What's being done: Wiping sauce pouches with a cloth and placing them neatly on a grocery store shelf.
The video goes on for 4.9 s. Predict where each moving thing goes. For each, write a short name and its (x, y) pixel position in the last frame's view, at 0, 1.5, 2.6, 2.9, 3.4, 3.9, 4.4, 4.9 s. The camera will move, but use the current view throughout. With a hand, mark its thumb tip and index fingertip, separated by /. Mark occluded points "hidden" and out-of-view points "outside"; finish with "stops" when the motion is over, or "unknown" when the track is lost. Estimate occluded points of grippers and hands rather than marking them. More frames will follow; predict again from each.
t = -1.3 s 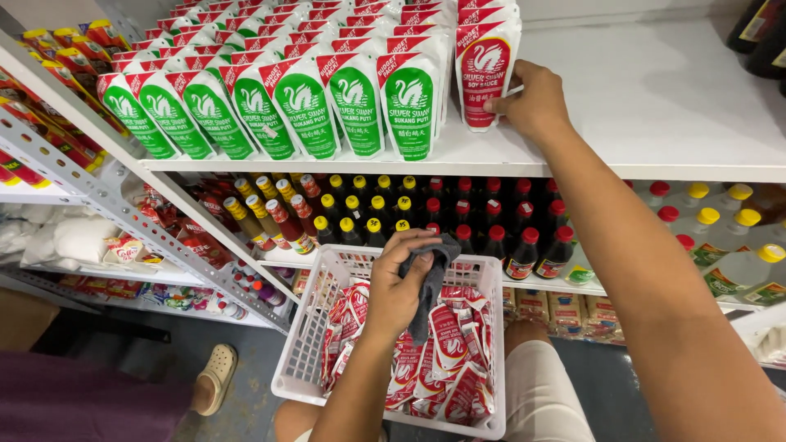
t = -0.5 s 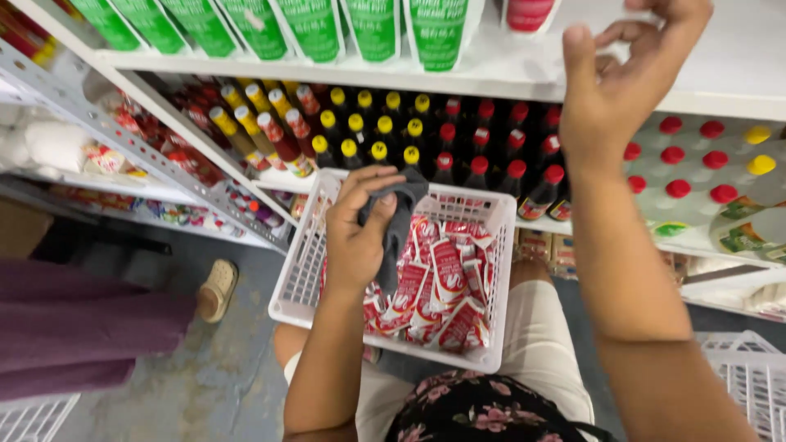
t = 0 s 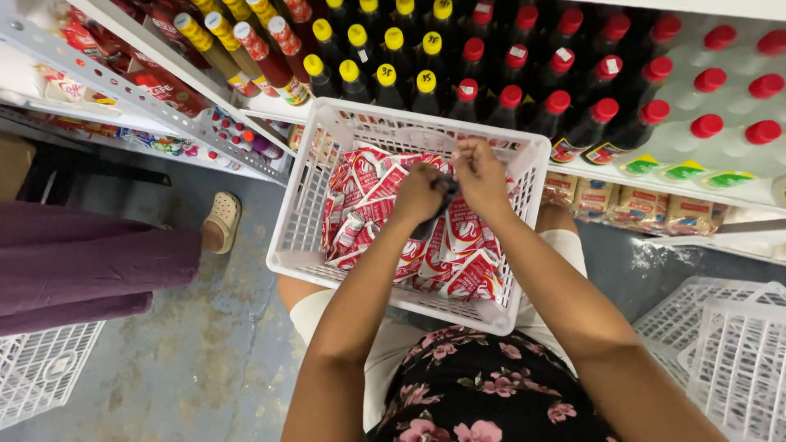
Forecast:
dark gray cloth: (437, 203) (467, 232) (688, 223) outside outside outside (762, 307) outside
red soy sauce pouch: hidden (517, 156) (678, 191) (779, 232) outside outside outside outside
left hand: (444, 185)/(445, 179) (468, 213)/(461, 201) (671, 242)/(711, 229) outside outside outside (742, 336)/(780, 332) outside
right hand: (454, 155)/(458, 147) (565, 141)/(526, 124) (718, 212)/(668, 190) outside/(758, 220) outside outside outside outside

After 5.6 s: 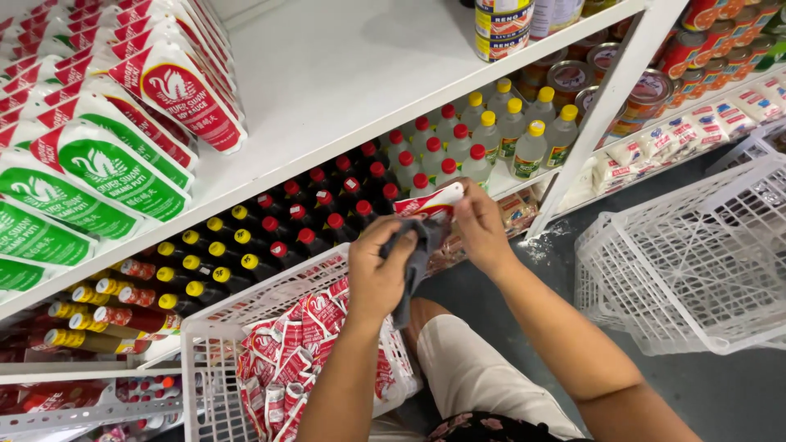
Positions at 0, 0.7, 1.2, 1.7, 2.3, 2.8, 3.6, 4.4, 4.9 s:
dark gray cloth: (414, 255) (206, 243) (211, 218) (224, 218) (300, 307) (372, 307) (315, 332) (339, 333) (356, 280)
red soy sauce pouch: (430, 209) (222, 135) (175, 115) (173, 118) hidden hidden hidden (175, 105) (175, 105)
red soy sauce pouch: hidden hidden hidden hidden hidden hidden (351, 312) (326, 278) (378, 264)
left hand: (413, 233)/(416, 222) (170, 227)/(169, 215) (185, 200)/(181, 189) (200, 198)/(195, 186) (293, 290)/(290, 279) (366, 306)/(376, 292) (321, 308)/(321, 303) (328, 308)/(334, 303) (355, 287)/(351, 262)
right hand: (470, 189)/(451, 194) (237, 172)/(248, 138) (202, 157)/(215, 120) (202, 161)/(221, 102) (307, 250)/(309, 240) (366, 284)/(361, 278) (355, 302)/(347, 302) (330, 331)/(339, 276) (384, 280)/(373, 281)

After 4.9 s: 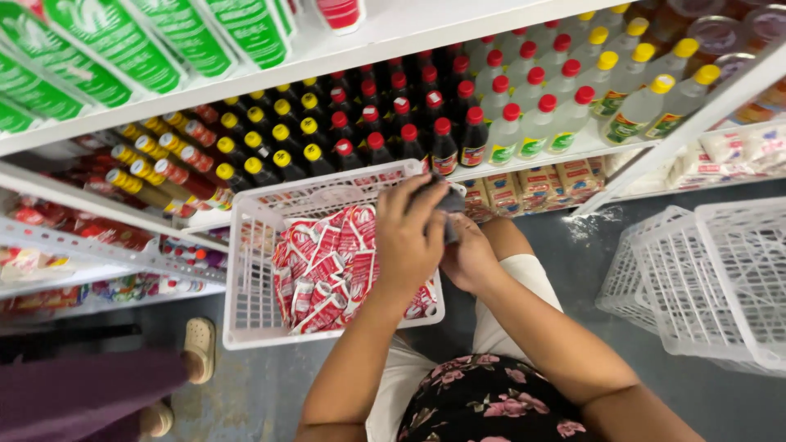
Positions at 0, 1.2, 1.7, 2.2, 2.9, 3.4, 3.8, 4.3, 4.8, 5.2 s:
dark gray cloth: (442, 206) (538, 222) (601, 213) (520, 242) (321, 85) (307, 47) (371, 160) (389, 242) (407, 266) (456, 273)
white plastic basket of sauce pouches: (332, 255) (332, 255) (332, 255) (332, 255) (332, 255) (332, 255) (332, 255) (332, 255) (338, 253) (373, 250)
red soy sauce pouch: (452, 196) (598, 205) (623, 201) (560, 181) (342, 9) outside outside stops
left hand: (437, 213)/(443, 185) (533, 218)/(542, 198) (595, 224)/(611, 202) (535, 221)/(555, 204) (308, 47)/(316, 24) (289, 8)/outside (360, 145)/(360, 129) (386, 220)/(383, 214) (411, 243)/(414, 234) (457, 247)/(458, 241)
right hand: (451, 215)/(439, 213) (639, 169)/(599, 159) (656, 176)/(596, 164) (601, 159)/(572, 168) (372, 61)/(388, 26) (339, 31)/(353, 11) (405, 108)/(429, 69) (441, 224)/(438, 241) (438, 240)/(407, 256) (466, 234)/(434, 249)

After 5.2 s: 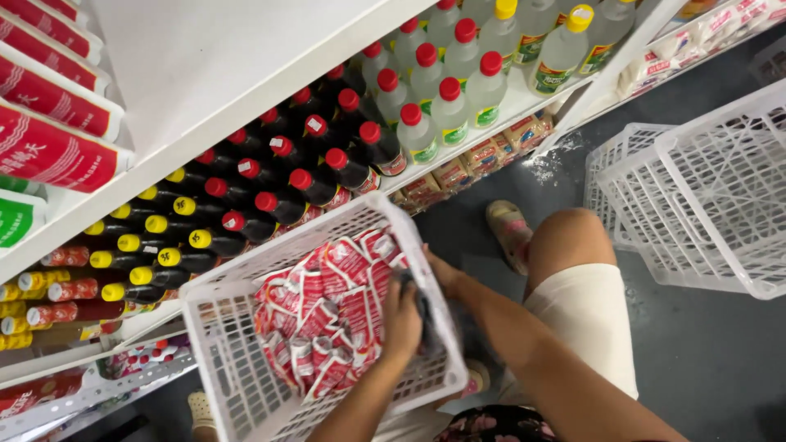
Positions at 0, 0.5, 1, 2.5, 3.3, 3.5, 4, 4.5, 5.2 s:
dark gray cloth: (420, 313) (576, 252) (452, 205) (421, 253) (425, 277) (400, 293) (341, 268) (213, 220) (215, 83)
white plastic basket of sauce pouches: (325, 319) (472, 257) (461, 250) stops
red soy sauce pouch: hidden hidden hidden (425, 198) (455, 211) (442, 197) (385, 202) (258, 129) outside
left hand: (412, 285)/(412, 274) (578, 227)/(568, 216) (451, 188)/(446, 183) (442, 271)/(441, 246) (417, 267)/(420, 236) (396, 284)/(406, 262) (327, 238)/(341, 209) (156, 185)/(161, 134) (203, 100)/(191, 77)
right hand: (424, 244)/(398, 269) (513, 198)/(490, 211) (554, 175)/(552, 167) (464, 181)/(438, 184) (478, 146)/(453, 175) (479, 125)/(443, 148) (421, 136)/(387, 160) (295, 175)/(304, 123) outside

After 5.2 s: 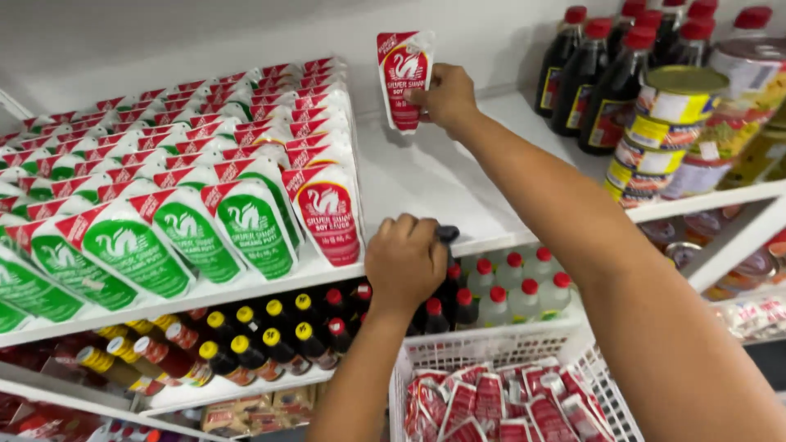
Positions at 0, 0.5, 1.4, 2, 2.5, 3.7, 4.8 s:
dark gray cloth: (445, 235) (436, 225) (442, 223) (448, 256) outside (484, 441) (471, 434)
red soy sauce pouch: (405, 80) (366, 71) (364, 67) hidden hidden hidden hidden
red soy sauce pouch: hidden hidden hidden hidden hidden (520, 369) (539, 389)
left hand: (434, 240)/(434, 229) (436, 237)/(431, 221) (442, 237)/(434, 234) (442, 266)/(452, 241) outside/(526, 439) (471, 411)/(481, 409) (467, 420)/(472, 409)
right hand: (404, 91)/(410, 81) (373, 86)/(383, 82) (379, 103)/(397, 81) (497, 250)/(503, 230) (528, 363)/(528, 356) (559, 358)/(510, 337) (557, 340)/(516, 339)

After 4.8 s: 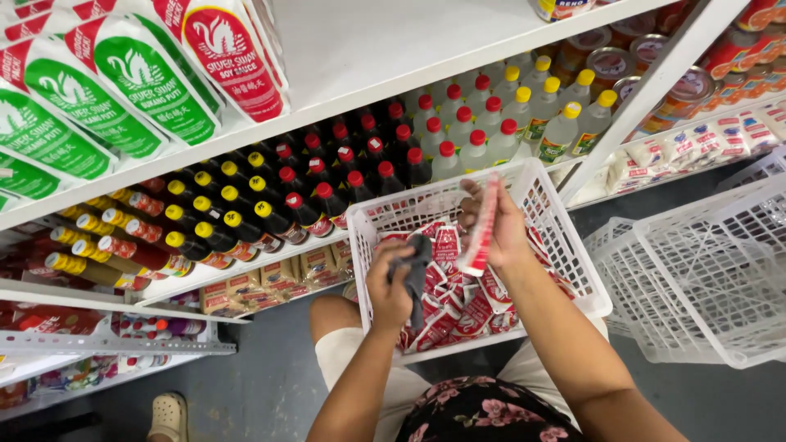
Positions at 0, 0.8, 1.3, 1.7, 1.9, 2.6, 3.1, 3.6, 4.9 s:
dark gray cloth: (416, 273) (455, 260) (417, 242) (398, 229) (397, 223) (329, 67) (335, 73) (333, 66) (360, 104)
red soy sauce pouch: (481, 227) (481, 216) (438, 204) (431, 193) (431, 185) outside outside outside hidden
left hand: (413, 262)/(417, 252) (449, 273)/(465, 259) (409, 225)/(428, 210) (383, 198)/(407, 186) (376, 191)/(404, 178) (321, 75)/(331, 45) (338, 85)/(332, 78) (343, 80)/(333, 67) (378, 131)/(376, 112)
right hand: (500, 179)/(459, 184) (502, 169)/(469, 190) (458, 172)/(445, 192) (433, 218)/(438, 181) (424, 220)/(426, 183) (351, 0)/outside outside outside (428, 135)/(426, 110)

